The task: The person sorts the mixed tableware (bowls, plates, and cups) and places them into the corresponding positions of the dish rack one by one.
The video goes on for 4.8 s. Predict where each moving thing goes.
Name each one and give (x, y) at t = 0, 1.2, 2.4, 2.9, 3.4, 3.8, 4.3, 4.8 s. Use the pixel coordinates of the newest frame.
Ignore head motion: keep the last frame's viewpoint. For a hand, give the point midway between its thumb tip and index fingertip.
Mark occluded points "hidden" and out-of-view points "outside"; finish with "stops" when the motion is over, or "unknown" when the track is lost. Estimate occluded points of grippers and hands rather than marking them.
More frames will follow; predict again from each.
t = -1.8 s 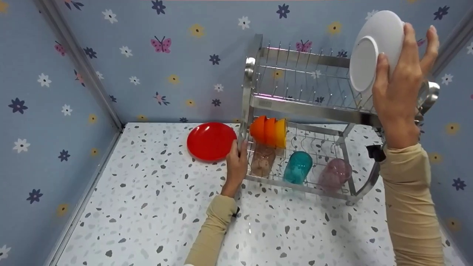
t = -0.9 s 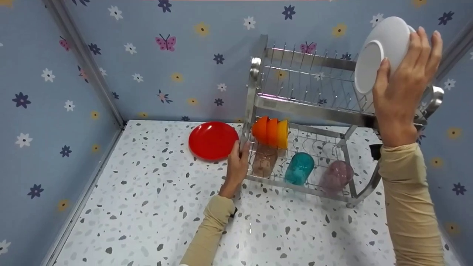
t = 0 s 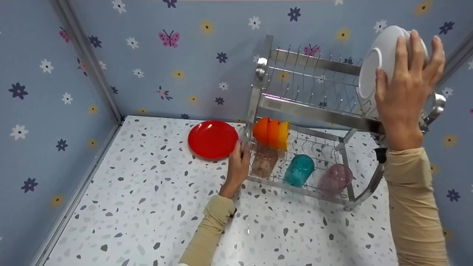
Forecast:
red plate: (213, 140) (213, 139) (213, 140) (209, 141) (204, 142) (202, 144) (200, 149) (200, 157)
left hand: (245, 142) (198, 146) (189, 143) (183, 142) (177, 144) (173, 148) (169, 153) (167, 159)
right hand: (382, 49) (376, 66) (379, 87) (370, 108) (363, 128) (354, 142) (336, 160) (320, 174)

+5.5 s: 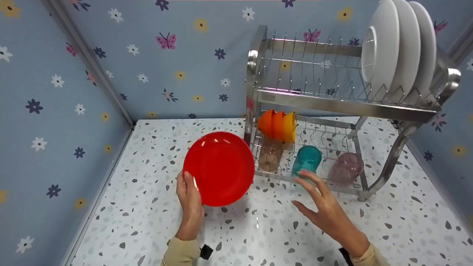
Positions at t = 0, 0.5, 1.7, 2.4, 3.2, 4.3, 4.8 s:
red plate: (219, 168) (238, 178) (261, 184) (270, 175) (284, 167) (323, 142) (340, 130)
left hand: (184, 164) (200, 166) (221, 161) (227, 155) (231, 138) (246, 134) (250, 136)
right hand: (288, 187) (265, 198) (267, 199) (276, 191) (290, 185) (325, 166) (335, 158)

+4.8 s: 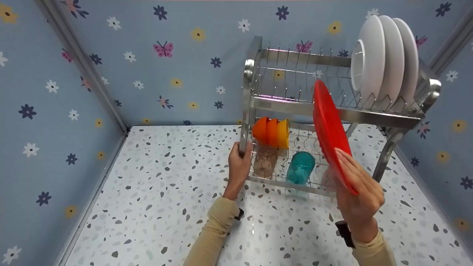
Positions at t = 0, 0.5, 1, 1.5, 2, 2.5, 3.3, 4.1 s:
red plate: (333, 135) (374, 116) (397, 87) (393, 72) (393, 59) (378, 52) (361, 55) (353, 55)
right hand: (329, 162) (359, 150) (389, 117) (384, 102) (392, 79) (378, 58) (358, 57) (358, 49)

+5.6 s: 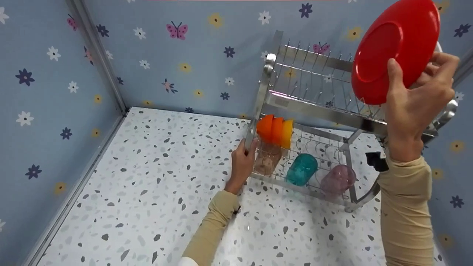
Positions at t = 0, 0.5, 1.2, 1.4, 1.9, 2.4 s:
red plate: (395, 50) (408, 42) (385, 67) (380, 67) stops
right hand: (404, 52) (411, 51) (392, 65) (389, 63) (387, 55) (389, 53)

